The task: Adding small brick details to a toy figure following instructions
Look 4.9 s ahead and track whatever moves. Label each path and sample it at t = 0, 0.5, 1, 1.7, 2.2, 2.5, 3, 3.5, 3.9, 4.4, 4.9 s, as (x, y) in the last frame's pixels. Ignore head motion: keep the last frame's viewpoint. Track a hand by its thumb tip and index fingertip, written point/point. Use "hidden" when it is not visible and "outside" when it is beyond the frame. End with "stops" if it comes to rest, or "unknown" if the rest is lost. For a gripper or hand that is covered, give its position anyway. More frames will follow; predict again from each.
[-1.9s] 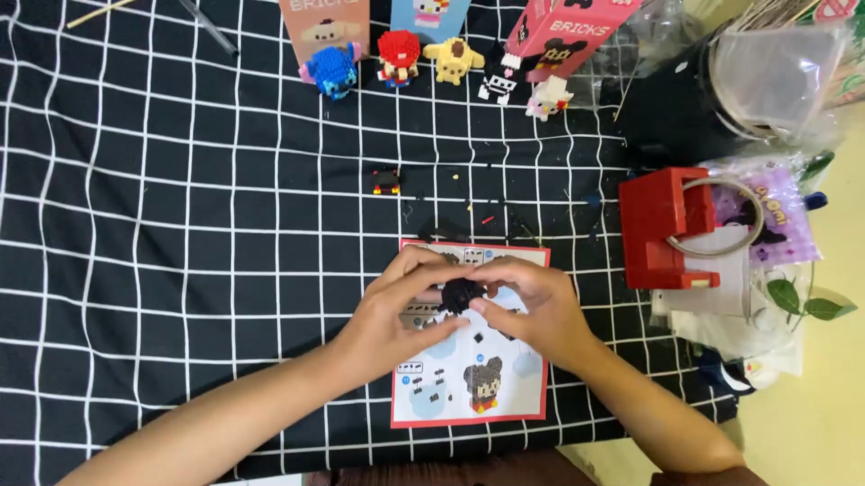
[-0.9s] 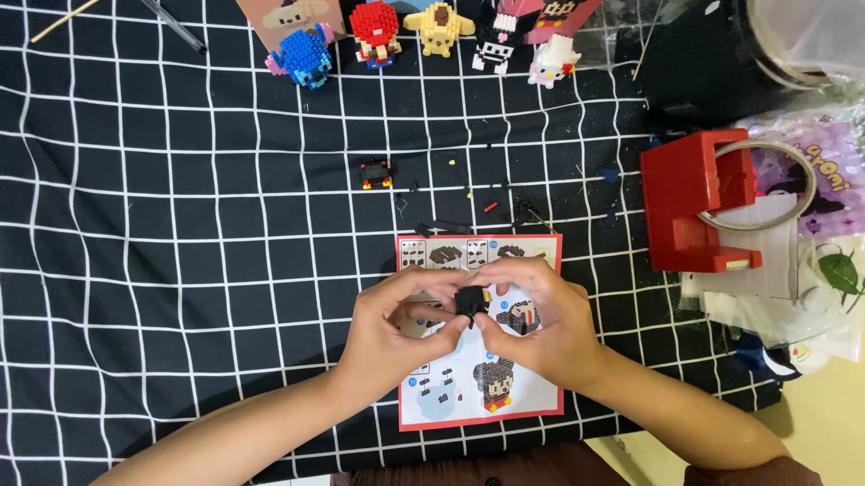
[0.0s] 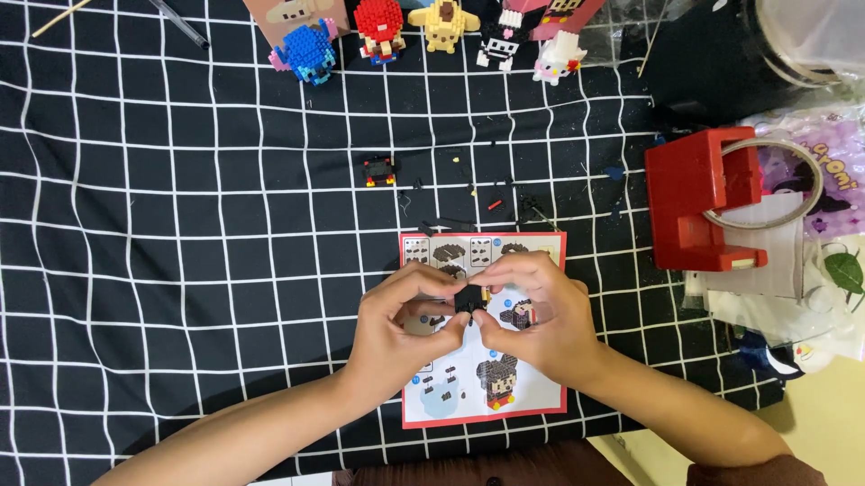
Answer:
left hand: (466, 321)/(462, 298) (472, 316)/(468, 285) (474, 316)/(472, 283) (470, 305)/(474, 278) (471, 309)/(478, 273) (470, 306)/(479, 271) (466, 309)/(475, 269) (465, 303)/(480, 264) (464, 307)/(479, 269) stops
right hand: (471, 320)/(488, 270) (482, 306)/(486, 276) (483, 314)/(478, 282) (481, 304)/(474, 294) (490, 296)/(477, 294) (491, 295)/(478, 293) (492, 302)/(477, 296) (497, 303)/(481, 300) (495, 301)/(479, 298) (489, 305)/(474, 302) (490, 313)/(481, 304)

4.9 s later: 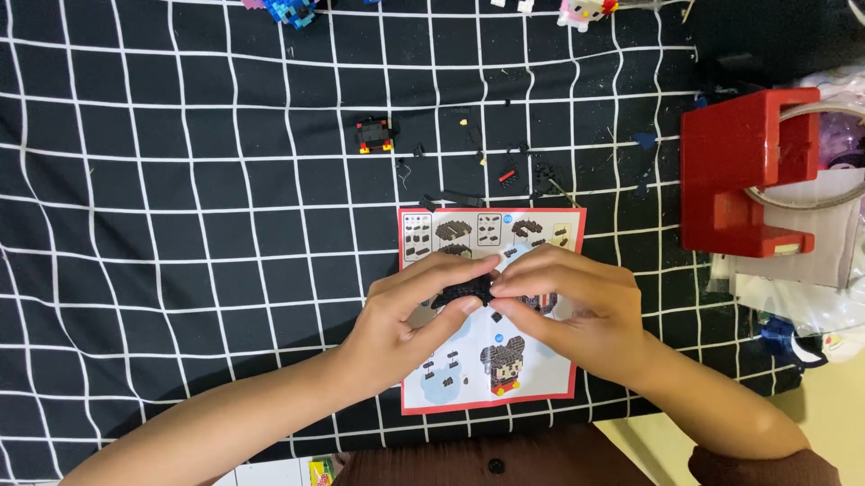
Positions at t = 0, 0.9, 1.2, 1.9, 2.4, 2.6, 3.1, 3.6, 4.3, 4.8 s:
black and cream brick figure head: (466, 290) (470, 291) (469, 284) (475, 296) (484, 315) (487, 318) (488, 326) (492, 301) (501, 312) (505, 321)
left hand: (474, 301)/(494, 260) (475, 309)/(475, 233) (476, 303)/(487, 258) (459, 311)/(480, 229) (482, 342)/(499, 261) (497, 364)/(507, 277) (487, 363)/(496, 274) (489, 351)/(483, 257) (481, 337)/(487, 289) (483, 343)/(490, 296)
right hand: (502, 303)/(492, 294) (499, 302)/(496, 287) (490, 295)/(488, 265) (485, 324)/(493, 294) (494, 342)/(500, 296) (501, 342)/(503, 298) (501, 340)/(505, 310) (500, 318)/(515, 275) (504, 335)/(508, 281) (498, 341)/(509, 298)

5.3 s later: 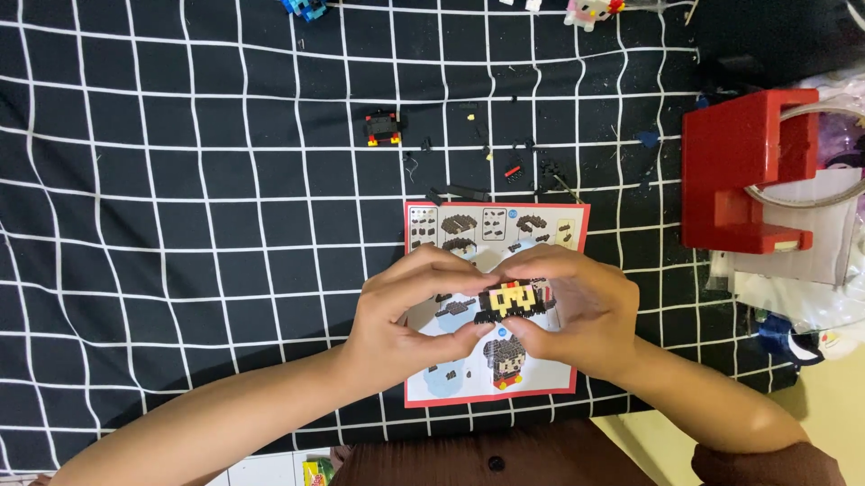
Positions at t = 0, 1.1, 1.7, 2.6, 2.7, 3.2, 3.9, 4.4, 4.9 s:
black and cream brick figure head: (512, 300) (504, 311) (506, 305) (495, 276) (493, 273) (495, 273) (489, 279) (473, 285) (477, 289)
small square black brick: hidden hidden hidden (506, 312) (506, 312) (506, 312) (506, 312) (498, 300) (489, 288)
left hand: (488, 320)/(493, 277) (489, 323)/(496, 287) (490, 320)/(496, 282) (484, 291)/(484, 257) (484, 284)/(483, 254) (475, 271)/(482, 245) (494, 310)/(493, 245) (465, 308)/(469, 260) (471, 312)/(475, 260)
right hand: (507, 322)/(514, 271) (497, 319)/(497, 291) (497, 316)/(501, 283) (492, 289)/(489, 256) (491, 287)/(487, 253) (510, 276)/(498, 251) (503, 282)/(493, 249) (512, 314)/(505, 318) (499, 286)/(486, 285)

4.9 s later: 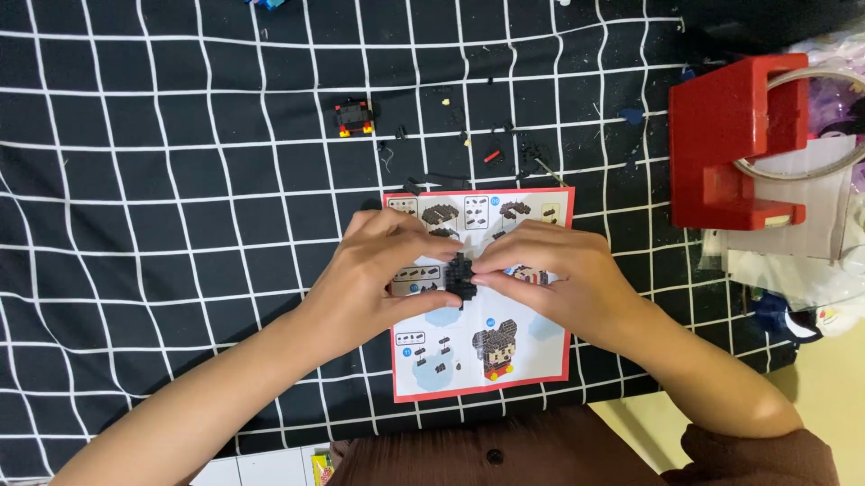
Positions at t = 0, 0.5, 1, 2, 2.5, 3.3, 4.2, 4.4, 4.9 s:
black and cream brick figure head: (459, 278) (456, 279) (455, 279) (454, 281) (456, 283) (458, 284) (454, 275) (451, 268) (442, 255)
left hand: (454, 302)/(456, 249) (452, 301)/(448, 259) (453, 302)/(449, 265) (451, 301)/(447, 267) (451, 306)/(447, 271) (453, 304)/(450, 270) (450, 295)/(457, 252) (448, 286)/(454, 254) (447, 285)/(452, 247)
right hand: (482, 274)/(467, 274) (477, 275)/(462, 272) (475, 280)/(464, 273) (471, 276)/(462, 271) (474, 270)/(478, 277) (474, 281)/(470, 279) (584, 180)/(583, 179) (575, 189)/(571, 188) (545, 243)/(535, 241)

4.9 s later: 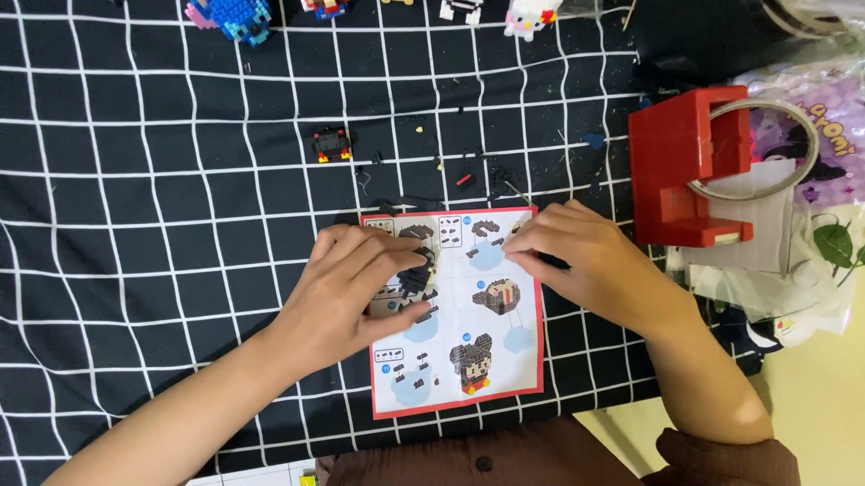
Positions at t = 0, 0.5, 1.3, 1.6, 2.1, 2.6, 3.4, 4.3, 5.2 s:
right hand: (514, 259)/(504, 257) (518, 297)/(507, 306) (484, 297)/(479, 301) (487, 294)/(487, 301) (466, 284)/(460, 290) (487, 281)/(481, 283) (539, 236)/(544, 239) (537, 237)/(541, 240) (523, 268)/(524, 262)

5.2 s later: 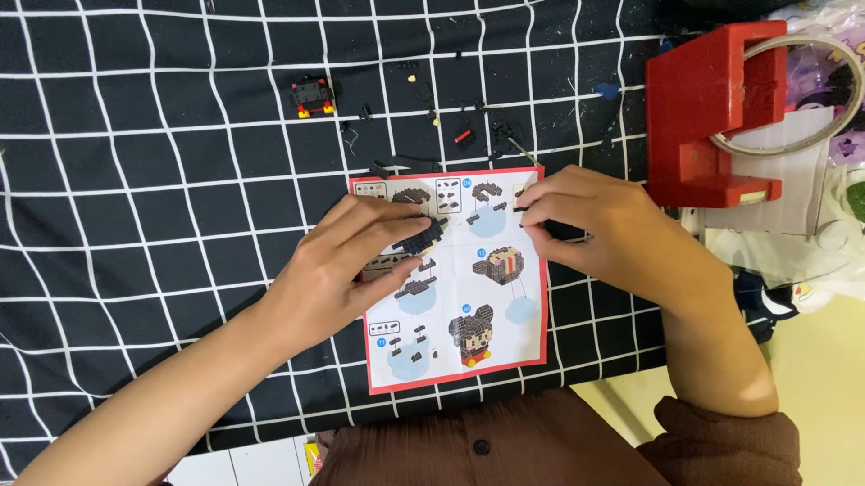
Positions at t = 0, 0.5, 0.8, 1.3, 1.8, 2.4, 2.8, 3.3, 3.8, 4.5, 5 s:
black and cream brick figure head: (423, 235) (420, 237) (418, 243) (416, 243) (414, 244) (410, 246) (408, 246) (406, 248) (409, 245) (408, 233) (414, 227)
thin long black brick: (520, 209) hidden hidden hidden hidden hidden hidden hidden hidden (515, 235) (519, 229)
left hand: (420, 265)/(428, 224) (431, 267)/(431, 215) (436, 264)/(436, 214) (432, 268)/(430, 217) (432, 269)/(429, 223) (429, 267)/(426, 220) (428, 267)/(426, 220) (424, 265)/(424, 217) (423, 265)/(426, 215) (426, 256)/(426, 212) (430, 246)/(432, 201)
right hand: (528, 235)/(529, 228) (515, 241)/(519, 242) (472, 257)/(474, 254) (451, 253)/(451, 255) (450, 250)/(450, 260) (460, 253)/(456, 256) (462, 249)/(461, 259) (451, 249)/(464, 267) (443, 263)/(463, 275) (536, 222)/(525, 214) (541, 248)/(532, 239)

